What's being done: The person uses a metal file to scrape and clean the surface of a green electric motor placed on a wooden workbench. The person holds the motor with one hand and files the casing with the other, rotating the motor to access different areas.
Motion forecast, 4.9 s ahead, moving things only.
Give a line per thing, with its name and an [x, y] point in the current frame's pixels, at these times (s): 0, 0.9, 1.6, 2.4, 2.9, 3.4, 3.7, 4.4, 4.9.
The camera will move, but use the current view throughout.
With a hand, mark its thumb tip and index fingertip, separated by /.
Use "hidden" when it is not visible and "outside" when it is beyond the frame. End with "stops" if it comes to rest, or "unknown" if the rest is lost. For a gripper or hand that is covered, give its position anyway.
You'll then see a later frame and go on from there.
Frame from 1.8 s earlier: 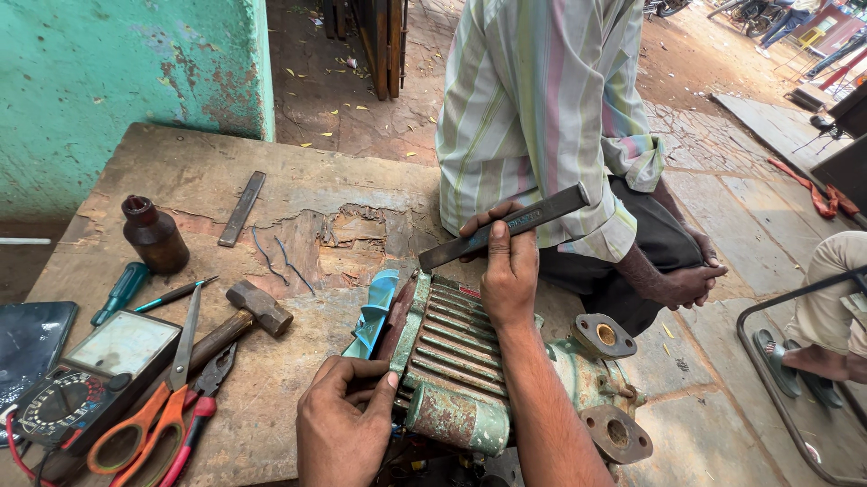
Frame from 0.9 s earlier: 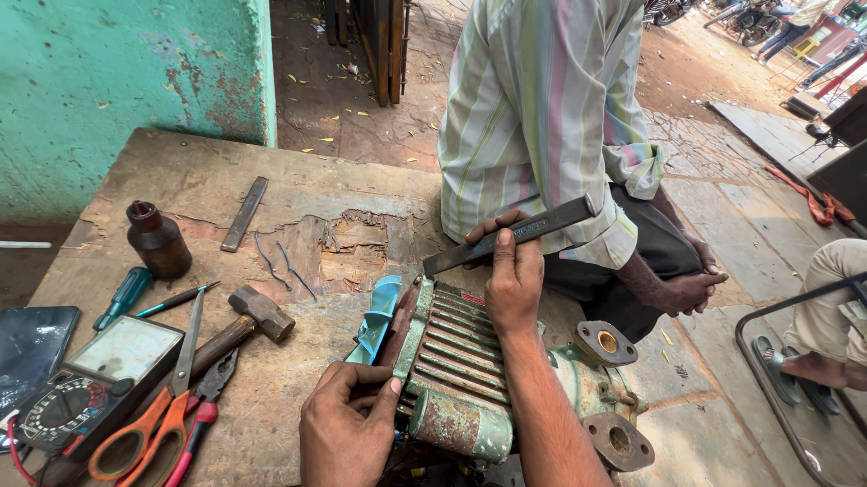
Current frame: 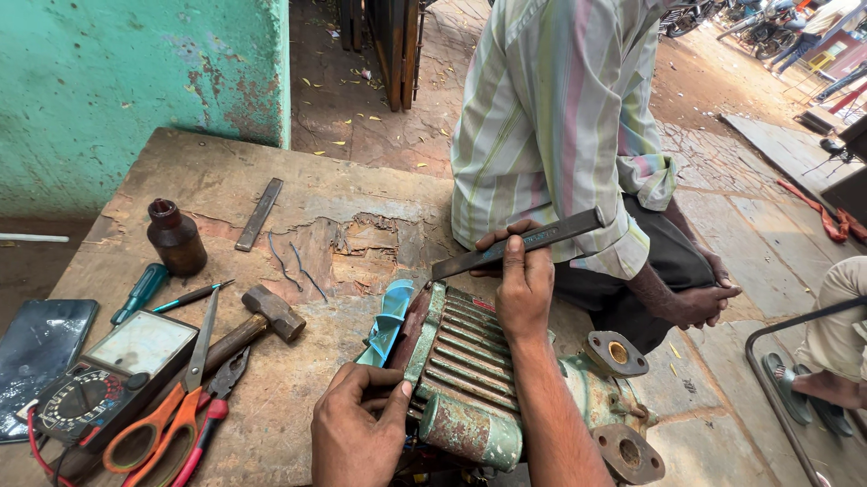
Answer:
flat metal file (chisel-like bar): [518, 245] [524, 246] [536, 247] [531, 249] [526, 249] [530, 250] [521, 251] [529, 247] [498, 246]
right hand: [521, 236]/[512, 228] [525, 236]/[515, 227] [538, 233]/[528, 227] [533, 234]/[521, 232] [533, 234]/[520, 233] [535, 234]/[518, 238] [532, 232]/[518, 233] [524, 237]/[514, 230] [499, 239]/[491, 234]

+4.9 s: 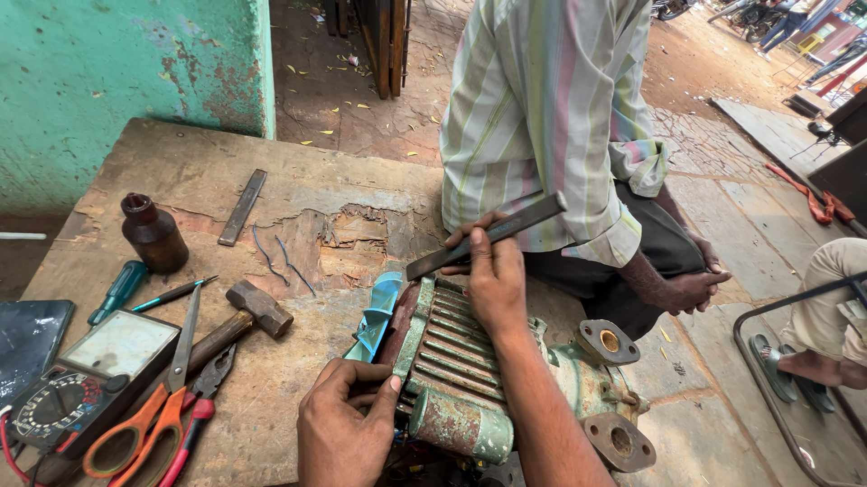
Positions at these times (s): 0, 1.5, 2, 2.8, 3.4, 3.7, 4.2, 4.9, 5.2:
flat metal file (chisel-like bar): [488, 235] [512, 239] [508, 238] [516, 235] [515, 233] [510, 235] [512, 236] [521, 240] [523, 241]
right hand: [489, 229]/[480, 223] [514, 222]/[510, 229] [516, 221]/[505, 227] [521, 219]/[513, 218] [516, 222]/[506, 215] [508, 225]/[499, 218] [503, 228]/[496, 222] [526, 225]/[516, 222] [525, 225]/[513, 222]

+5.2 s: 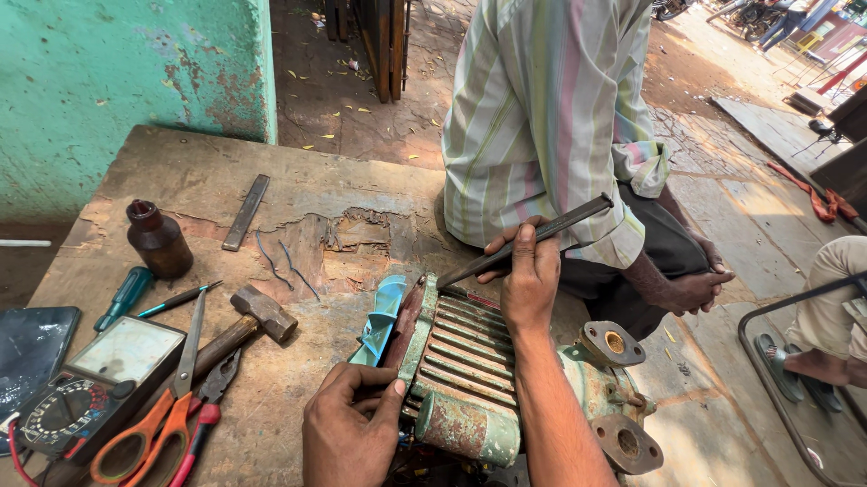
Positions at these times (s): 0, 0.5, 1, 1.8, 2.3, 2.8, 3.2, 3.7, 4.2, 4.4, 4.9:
flat metal file (chisel-like bar): [526, 241] [526, 242] [521, 241] [528, 237] [541, 239] [605, 319] [582, 345] [568, 343] [582, 332] [563, 333] [565, 334]
right hand: [527, 225]/[515, 222] [529, 224]/[514, 225] [522, 224]/[507, 228] [536, 223]/[522, 223] [553, 221]/[538, 219] [594, 315]/[595, 298] [561, 341]/[565, 326] [547, 346]/[551, 330] [556, 332]/[560, 316] [541, 338]/[544, 320] [542, 337]/[545, 320]

